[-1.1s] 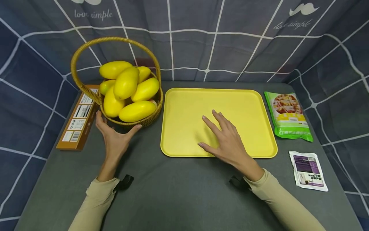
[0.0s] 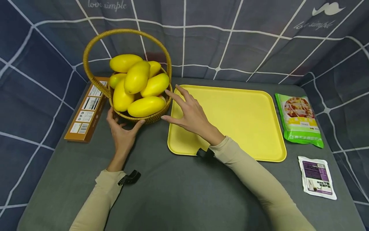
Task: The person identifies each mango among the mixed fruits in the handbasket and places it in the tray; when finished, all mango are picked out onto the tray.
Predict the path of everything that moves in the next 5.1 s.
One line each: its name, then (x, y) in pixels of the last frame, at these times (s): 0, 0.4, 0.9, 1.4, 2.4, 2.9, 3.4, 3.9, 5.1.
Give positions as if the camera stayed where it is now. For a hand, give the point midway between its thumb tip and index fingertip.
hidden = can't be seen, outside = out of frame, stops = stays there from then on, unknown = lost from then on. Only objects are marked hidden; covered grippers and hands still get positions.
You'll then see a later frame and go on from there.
yellow mango: (137, 77) (137, 77) (137, 77) (135, 78) (150, 82) (157, 89) (174, 90) (190, 93) (185, 96)
right hand: (162, 105) (148, 96) (131, 80) (124, 80) (142, 88) (151, 94) (170, 96) (185, 96) (181, 97)

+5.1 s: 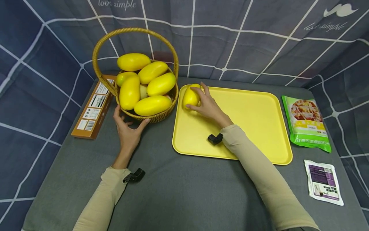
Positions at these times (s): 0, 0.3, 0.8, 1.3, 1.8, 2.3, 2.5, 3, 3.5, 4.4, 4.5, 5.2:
yellow mango: (152, 105) (152, 105) (152, 105) (152, 105) (150, 106) (156, 99) (162, 98) (180, 95) (199, 90) (213, 97) stops
right hand: (187, 96) (187, 96) (178, 94) (148, 106) (147, 106) (153, 101) (158, 99) (177, 94) (198, 89) (214, 91) stops

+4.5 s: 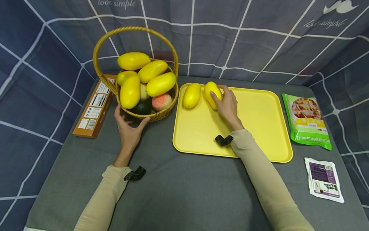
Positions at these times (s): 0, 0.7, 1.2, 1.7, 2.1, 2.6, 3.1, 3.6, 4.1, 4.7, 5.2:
yellow mango: (161, 84) (161, 84) (161, 84) (161, 84) (161, 84) (161, 84) (161, 84) (160, 84) (158, 84) (160, 85) (168, 89)
right hand: (213, 89) (214, 92) (211, 93) (211, 94) (213, 93) (201, 89) (181, 90) (157, 82) (152, 83) (155, 83) (162, 89)

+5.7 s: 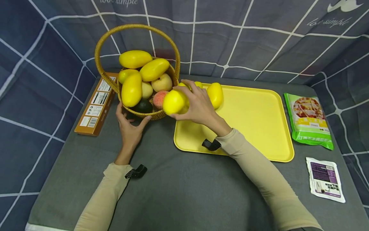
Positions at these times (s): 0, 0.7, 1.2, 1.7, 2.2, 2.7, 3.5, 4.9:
yellow mango: (176, 101) (188, 122) (189, 126) (188, 126) (188, 126) (188, 126) (183, 126) (183, 126)
right hand: (171, 101) (184, 124) (185, 130) (184, 131) (184, 131) (185, 130) (162, 107) (121, 93)

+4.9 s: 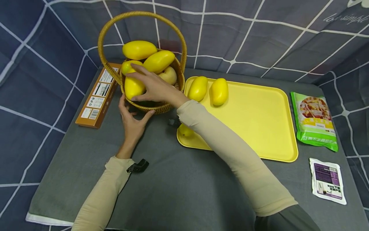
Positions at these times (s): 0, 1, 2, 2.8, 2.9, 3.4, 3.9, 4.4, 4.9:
yellow mango: (134, 85) (155, 91) (180, 104) (211, 114) (213, 116) (211, 123) stops
right hand: (125, 86) (146, 93) (172, 108) (205, 119) (206, 120) (205, 126) stops

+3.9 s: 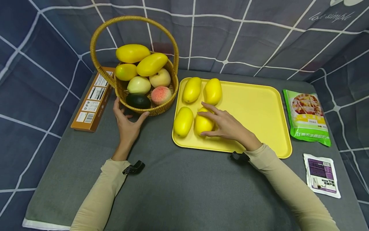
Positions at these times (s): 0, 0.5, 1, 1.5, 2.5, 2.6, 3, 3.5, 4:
right hand: (199, 125) (199, 125) (200, 125) (199, 123) (177, 103) (172, 99) (155, 81) (140, 67) (139, 68)

